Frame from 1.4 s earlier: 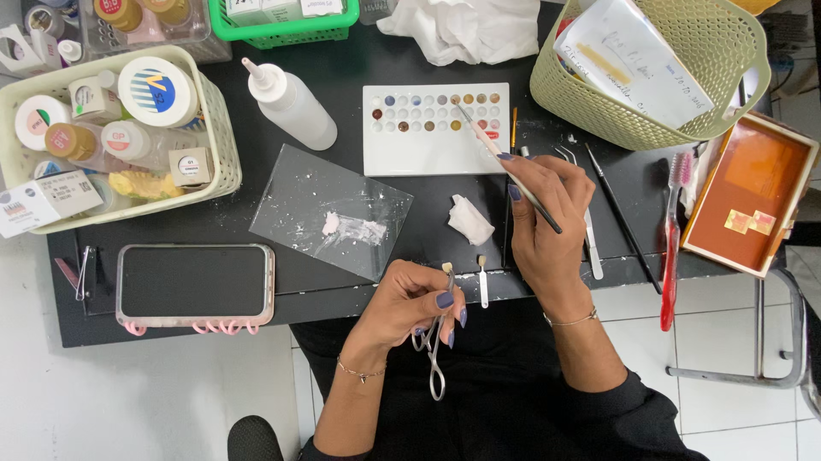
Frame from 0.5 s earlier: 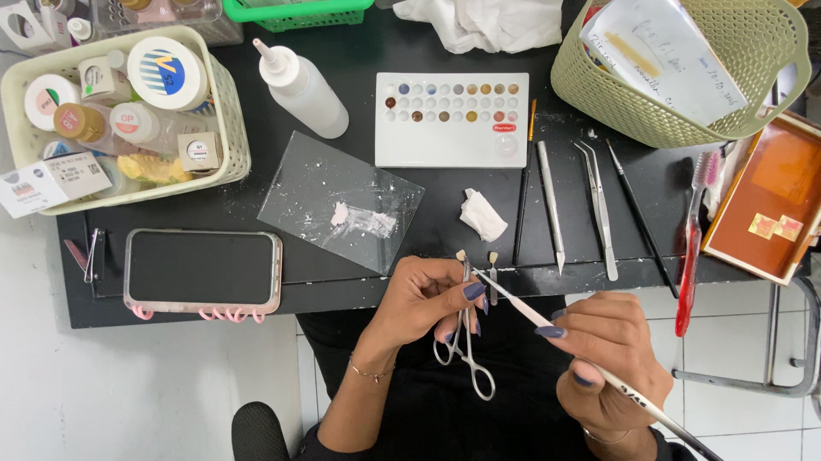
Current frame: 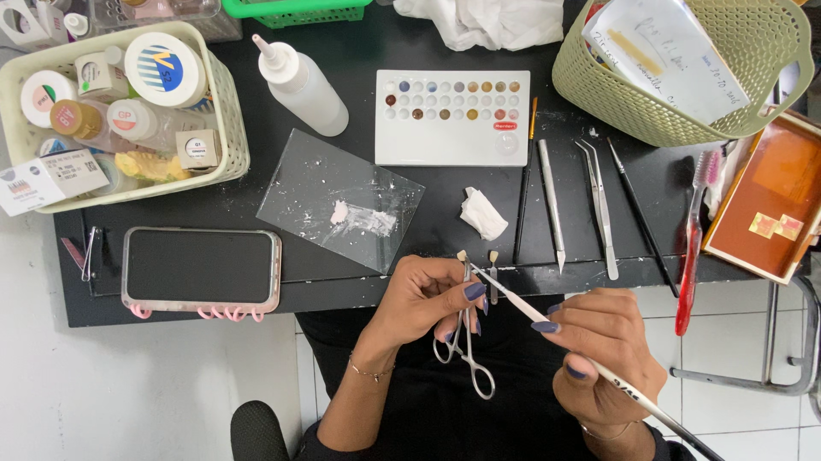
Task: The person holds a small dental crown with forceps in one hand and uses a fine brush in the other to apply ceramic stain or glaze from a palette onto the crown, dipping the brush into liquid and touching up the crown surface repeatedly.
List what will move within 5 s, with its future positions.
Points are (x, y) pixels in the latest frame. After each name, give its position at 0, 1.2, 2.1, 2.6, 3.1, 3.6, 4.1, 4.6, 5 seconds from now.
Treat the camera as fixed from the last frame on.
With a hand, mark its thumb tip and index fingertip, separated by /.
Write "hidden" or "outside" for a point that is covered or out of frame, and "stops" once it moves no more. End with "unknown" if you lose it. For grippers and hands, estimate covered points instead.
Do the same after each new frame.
fine white-handled brush: (595, 365) (595, 369) (595, 367) (596, 368) (601, 370) (605, 375) stops
metal forceps with dental crown: (464, 325) (465, 326) (466, 325) (466, 325) (465, 326) (436, 335) (437, 336) (443, 338) (446, 337)
left hand: (475, 286)/(477, 303) (477, 287)/(479, 303) (477, 286)/(478, 304) (477, 287)/(480, 303) (477, 288)/(478, 304) (456, 296)/(464, 315) (454, 296)/(464, 317) (467, 300)/(469, 317) (468, 303)/(470, 317)
right hand: (569, 354)/(558, 328) (567, 359)/(554, 332) (570, 357)/(559, 334) (568, 358)/(556, 334) (577, 358)/(564, 336) (591, 374)/(579, 350) (579, 364)/(572, 342) (579, 369)/(574, 354) (574, 366)/(571, 350)

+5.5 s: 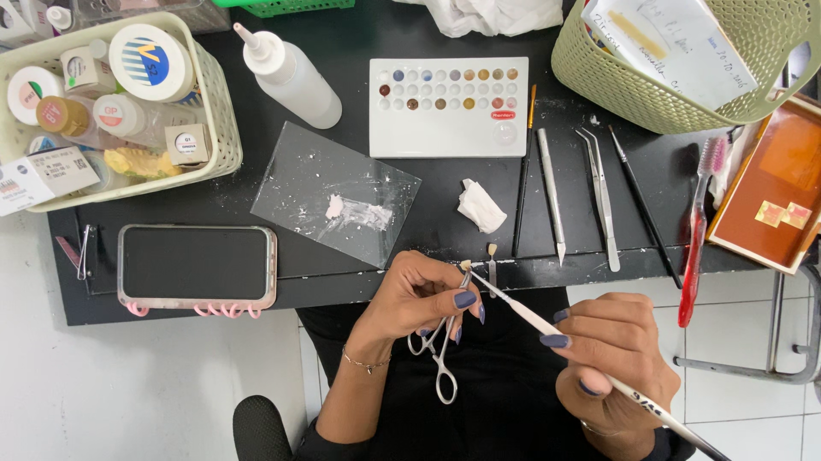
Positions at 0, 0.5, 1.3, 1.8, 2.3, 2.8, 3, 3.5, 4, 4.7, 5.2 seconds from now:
fine white-handled brush: (600, 371) (598, 370) (656, 356) (550, 144) (534, 139) (531, 136) (529, 137) (649, 352) (629, 337) stops
metal forceps with dental crown: (445, 330) (445, 330) (442, 329) (441, 328) (441, 329) (442, 327) (442, 328) (437, 322) stops
left hand: (468, 295)/(471, 309) (469, 295)/(472, 310) (464, 292)/(466, 308) (464, 293)/(464, 308) (463, 293)/(465, 309) (464, 289)/(463, 308) (463, 289)/(463, 309) (454, 276)/(469, 301) stops
right hand: (567, 357)/(565, 341) (568, 358)/(564, 343) (631, 344)/(619, 316) (538, 140)/(531, 129) (519, 136)/(515, 121) (518, 137)/(514, 122) (517, 136)/(513, 121) (662, 358)/(644, 325) (626, 340)/(616, 313) stops

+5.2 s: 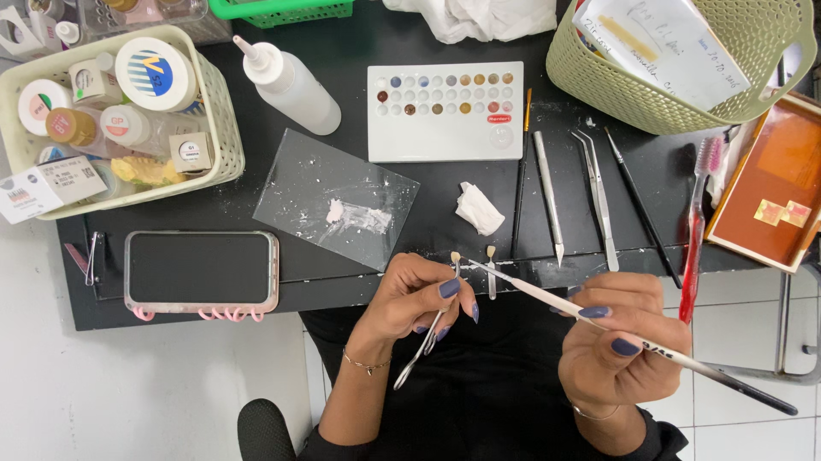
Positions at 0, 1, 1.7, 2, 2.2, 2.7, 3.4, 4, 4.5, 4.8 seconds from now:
fine white-handled brush: (629, 336) (596, 362) (591, 348) (594, 350) (612, 360) (610, 351) (614, 350) (612, 348) (606, 350) (604, 354)
metal forceps with dental crown: (434, 323) (479, 301) (482, 299) (482, 300) (479, 300) (472, 307) (472, 307) (472, 308) (465, 309) (462, 309)
left hand: (452, 284)/(466, 309) (487, 264)/(482, 284) (491, 265)/(487, 286) (489, 266)/(488, 287) (490, 264)/(492, 282) (482, 267)/(496, 274) (483, 267)/(499, 275) (483, 269)/(495, 276) (476, 269)/(490, 279) (473, 270)/(486, 282)
right hand: (625, 339)/(613, 311) (577, 362)/(575, 334) (561, 339)/(565, 320) (568, 343)/(569, 325) (603, 364)/(591, 334) (593, 348)/(578, 321) (596, 346)/(578, 315) (593, 345)/(579, 319) (588, 348)/(576, 319) (579, 345)/(569, 321)

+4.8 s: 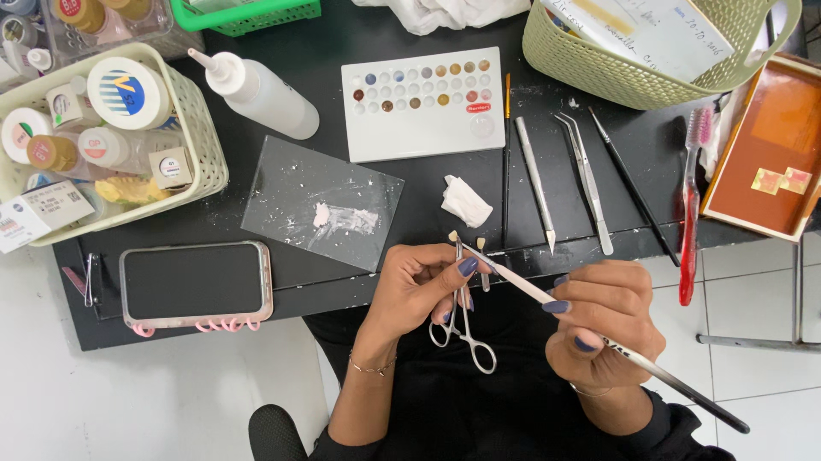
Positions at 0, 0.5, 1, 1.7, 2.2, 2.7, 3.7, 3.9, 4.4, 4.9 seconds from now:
fine white-handled brush: (603, 338) (639, 356) (625, 358) (591, 383) (594, 381) (597, 382) stops
metal forceps with dental crown: (460, 302) (458, 315) (447, 337) stops
left hand: (468, 262)/(484, 273) (468, 279)/(488, 284) (461, 332)/(480, 321) (462, 332)/(469, 330) (466, 332)/(478, 323) (465, 332)/(472, 326) (468, 329)/(480, 324) stops
right hand: (576, 331)/(567, 307) (623, 359)/(594, 323) (612, 361)/(622, 330) (624, 424)/(576, 376) (619, 413)/(575, 374) (614, 401)/(576, 369) stops

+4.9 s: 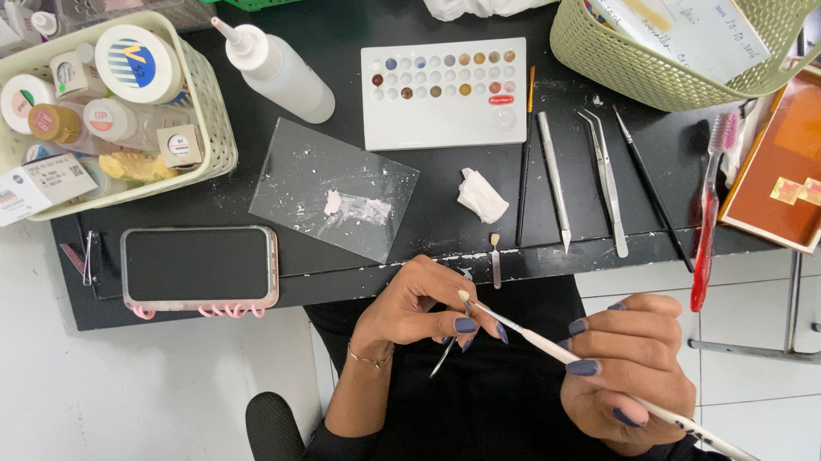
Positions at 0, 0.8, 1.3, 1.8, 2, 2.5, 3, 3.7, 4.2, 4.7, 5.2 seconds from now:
fine white-handled brush: (611, 384) (628, 391) (570, 356) (550, 336) (518, 364) (558, 325) (600, 285) (574, 351) stops
metal forceps with dental crown: (455, 336) (455, 333) (447, 322) (448, 326) (447, 313) (458, 288) (466, 283) (468, 294) stops
left hand: (472, 331)/(486, 323) (474, 324)/(488, 323) (449, 297)/(475, 321) (453, 307)/(461, 316) (448, 281)/(456, 295) (452, 254)/(471, 262) (456, 259)/(470, 263) (459, 265)/(471, 276) stops
right hand: (630, 405)/(586, 365) (663, 427)/(636, 376) (556, 375)/(566, 363) (539, 362)/(542, 339) (481, 401)/(488, 385) (494, 337)/(542, 344) (567, 294)/(588, 278) (537, 333)/(532, 307) (535, 330)/(530, 306) (540, 332)/(536, 306) (545, 330)/(539, 306)

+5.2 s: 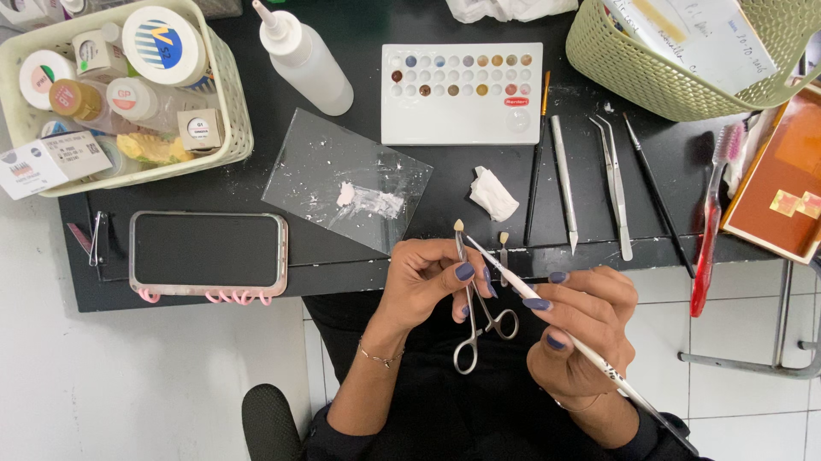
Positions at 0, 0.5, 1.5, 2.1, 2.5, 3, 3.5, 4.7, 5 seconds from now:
fine white-handled brush: (582, 348) (584, 347) (582, 348) (619, 368) (602, 381) (602, 381) (602, 380) (596, 380) (604, 382)
metal forceps with dental crown: (471, 295) (471, 295) (471, 295) (464, 306) stops
left hand: (467, 266)/(479, 272) (466, 263)/(479, 273) (468, 268)/(480, 272) (467, 302)/(459, 292) (458, 314)/(462, 294) (463, 316)/(469, 295) (462, 317)/(467, 295) (465, 319)/(467, 299) (470, 313)/(470, 294)
right hand: (550, 329)/(543, 306) (552, 329)/(544, 305) (549, 332)/(542, 308) (604, 370)/(587, 334) (600, 387)/(577, 361) (604, 392)/(582, 352) (602, 389)/(581, 356) (598, 388)/(575, 353) (610, 393)/(589, 359)

